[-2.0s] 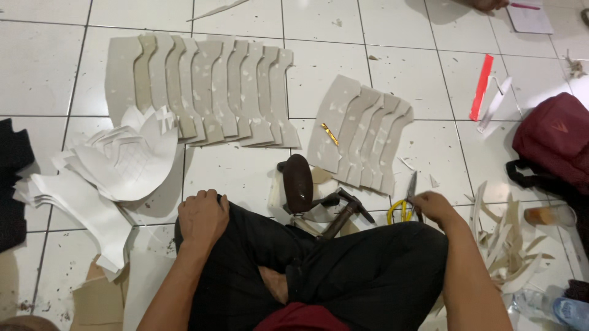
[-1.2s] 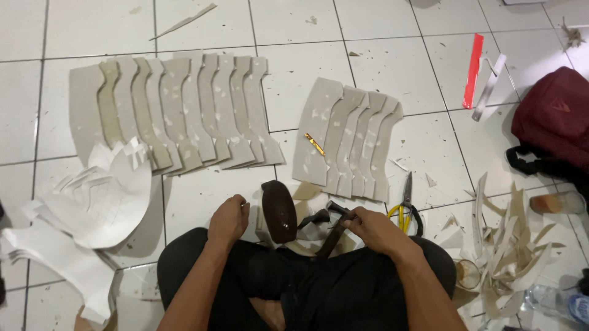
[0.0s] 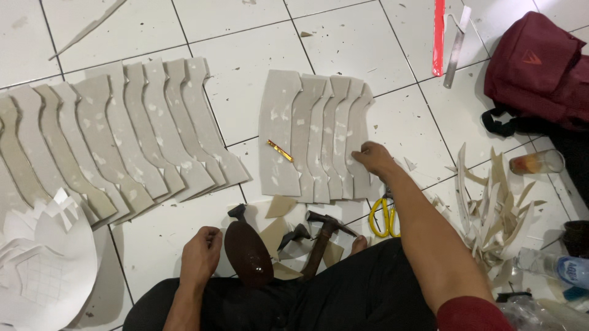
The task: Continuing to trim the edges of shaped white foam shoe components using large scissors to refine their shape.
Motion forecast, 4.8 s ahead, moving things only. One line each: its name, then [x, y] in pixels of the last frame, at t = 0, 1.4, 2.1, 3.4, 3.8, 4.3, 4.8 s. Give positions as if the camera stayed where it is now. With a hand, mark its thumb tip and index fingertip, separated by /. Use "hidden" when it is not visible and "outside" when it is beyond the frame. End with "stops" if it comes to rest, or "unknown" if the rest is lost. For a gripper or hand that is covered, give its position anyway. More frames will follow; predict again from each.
small gold utility knife: [280, 151] [280, 151] [284, 144] hidden hidden [247, 155] [247, 155]
beige and white foam shoe piece: [201, 124] [201, 124] [201, 124] [196, 122] [205, 126] [252, 127] [307, 168]
left hand: [220, 233]/[220, 233] [204, 217]/[193, 205] [207, 217]/[196, 205] [217, 180]/[196, 156] [217, 181]/[201, 160] [220, 183]/[203, 163] [176, 209]/[189, 203]
right hand: [354, 151]/[362, 151] [244, 180]/[244, 172] [288, 150]/[290, 152] [199, 162]/[196, 150] [209, 151]/[213, 141] [257, 128]/[262, 118] [316, 158]/[311, 149]

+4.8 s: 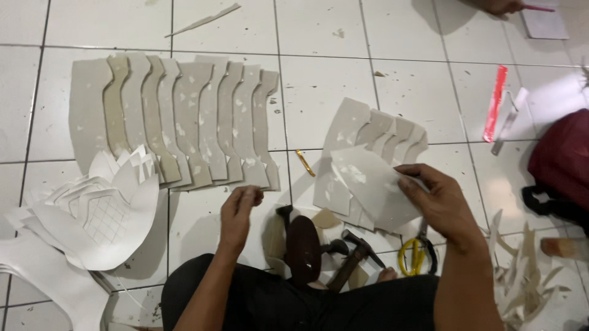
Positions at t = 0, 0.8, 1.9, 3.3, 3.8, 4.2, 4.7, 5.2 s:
beige and white foam shoe piece: [375, 188] [311, 303] [294, 312] [256, 307] [252, 308] [251, 310] [249, 308] [246, 309]
dark cobbler's hammer: [352, 260] [352, 260] [347, 260] [335, 271] [338, 274] [330, 278] [328, 268] [329, 274]
left hand: [252, 191]/[260, 189] [318, 320]/[336, 272] [301, 280]/[303, 269] [298, 262]/[306, 251] [298, 259]/[302, 261] [298, 260]/[301, 259] [300, 264]/[298, 260] [297, 262]/[298, 263]
right hand: [400, 180]/[394, 172] outside [348, 255]/[365, 250] [325, 279]/[334, 249] [329, 282]/[337, 250] [324, 286]/[329, 255] [324, 281]/[328, 252] [323, 286]/[331, 253]

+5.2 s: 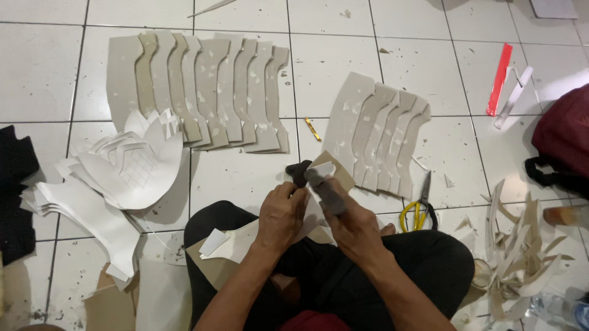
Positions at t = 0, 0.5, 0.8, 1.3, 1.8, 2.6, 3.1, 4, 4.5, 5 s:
beige and white foam shoe piece: [258, 232] [265, 230] [307, 217] [310, 217] [308, 217] [313, 211] [311, 211] [316, 203] stops
dark cobbler's hammer: [329, 196] [340, 188] [336, 185] [335, 189] [326, 194] [340, 184] [332, 188] [335, 180] [333, 188] [328, 195]
left hand: [302, 195]/[303, 196] [308, 188]/[310, 187] [310, 190]/[306, 185] [311, 190]/[307, 187] [307, 194]/[301, 198] [313, 188]/[307, 187] [309, 196]/[305, 191] [314, 183]/[308, 180] [313, 187]/[308, 185] [308, 192]/[302, 196]
right hand: [324, 206]/[331, 177] [330, 194]/[336, 180] [326, 194]/[340, 192] [325, 198]/[337, 199] [323, 206]/[333, 207] [328, 192]/[339, 197] [326, 197]/[338, 204] [328, 186]/[338, 194] [326, 194]/[337, 202] [322, 204]/[332, 209]

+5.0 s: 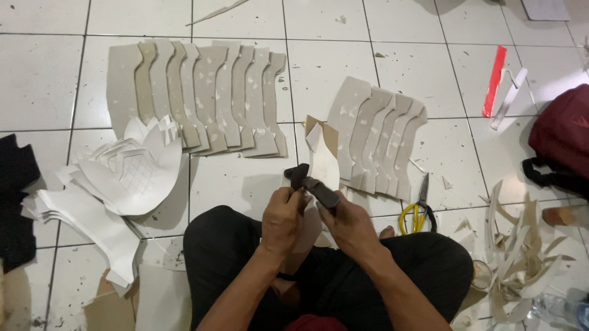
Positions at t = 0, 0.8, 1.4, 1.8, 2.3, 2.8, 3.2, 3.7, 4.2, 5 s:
beige and white foam shoe piece: [313, 204] [312, 203] [311, 204] [312, 204] [309, 204] [312, 202] [311, 200] [310, 197] [316, 184] [322, 177]
dark cobbler's hammer: [325, 196] [330, 200] [328, 183] [328, 192] [321, 201] [327, 186] [325, 193] [327, 188] [323, 201] [325, 193]
left hand: [306, 194]/[300, 198] [306, 200]/[301, 204] [307, 190]/[302, 187] [309, 191]/[303, 189] [304, 198]/[298, 197] [308, 190]/[305, 186] [307, 194]/[301, 192] [305, 202]/[300, 202] stops
right hand: [320, 205]/[330, 210] [320, 206]/[331, 214] [321, 186]/[332, 196] [324, 199]/[331, 205] [317, 207]/[329, 211] [322, 188]/[330, 198] [321, 199]/[330, 204] [323, 197]/[333, 205] [317, 210]/[329, 216] [320, 202]/[330, 207]

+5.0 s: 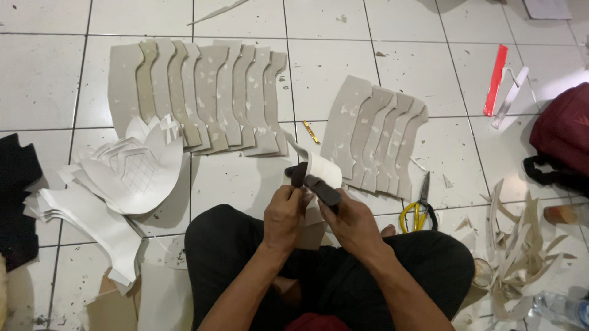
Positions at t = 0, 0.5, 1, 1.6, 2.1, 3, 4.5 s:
dark cobbler's hammer: [325, 193] [332, 194] [327, 193] [330, 198] [327, 194] [331, 204] [325, 219]
left hand: [310, 194]/[301, 200] [307, 199]/[301, 203] [308, 195]/[304, 199] [313, 198]/[305, 195] [310, 200]/[304, 197] [307, 207]/[302, 205] [306, 213]/[299, 209]
right hand: [320, 202]/[330, 207] [322, 200]/[331, 210] [321, 205]/[333, 208] [325, 203]/[333, 207] [324, 200]/[333, 207] [325, 213]/[333, 216] [326, 229]/[330, 224]

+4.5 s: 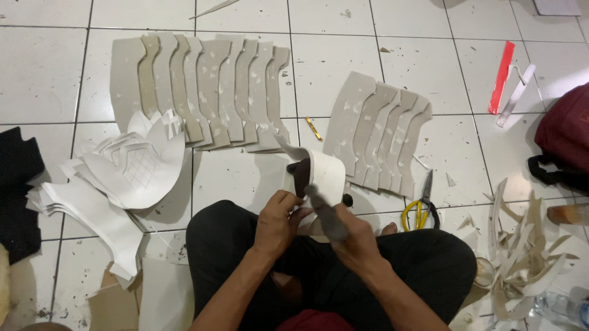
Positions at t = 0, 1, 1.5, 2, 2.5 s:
beige and white foam shoe piece: [326, 173] [325, 178] [349, 195] [366, 261] [337, 271]
dark cobbler's hammer: [328, 216] [382, 201] [386, 205] hidden hidden
left hand: [309, 210]/[302, 206] [309, 210]/[294, 205] [344, 200]/[334, 198] [317, 247]/[343, 244] [317, 285]/[321, 266]
right hand: [329, 226]/[333, 222] [370, 194]/[367, 204] [364, 192]/[360, 199] [372, 176]/[369, 165] [347, 281]/[320, 261]

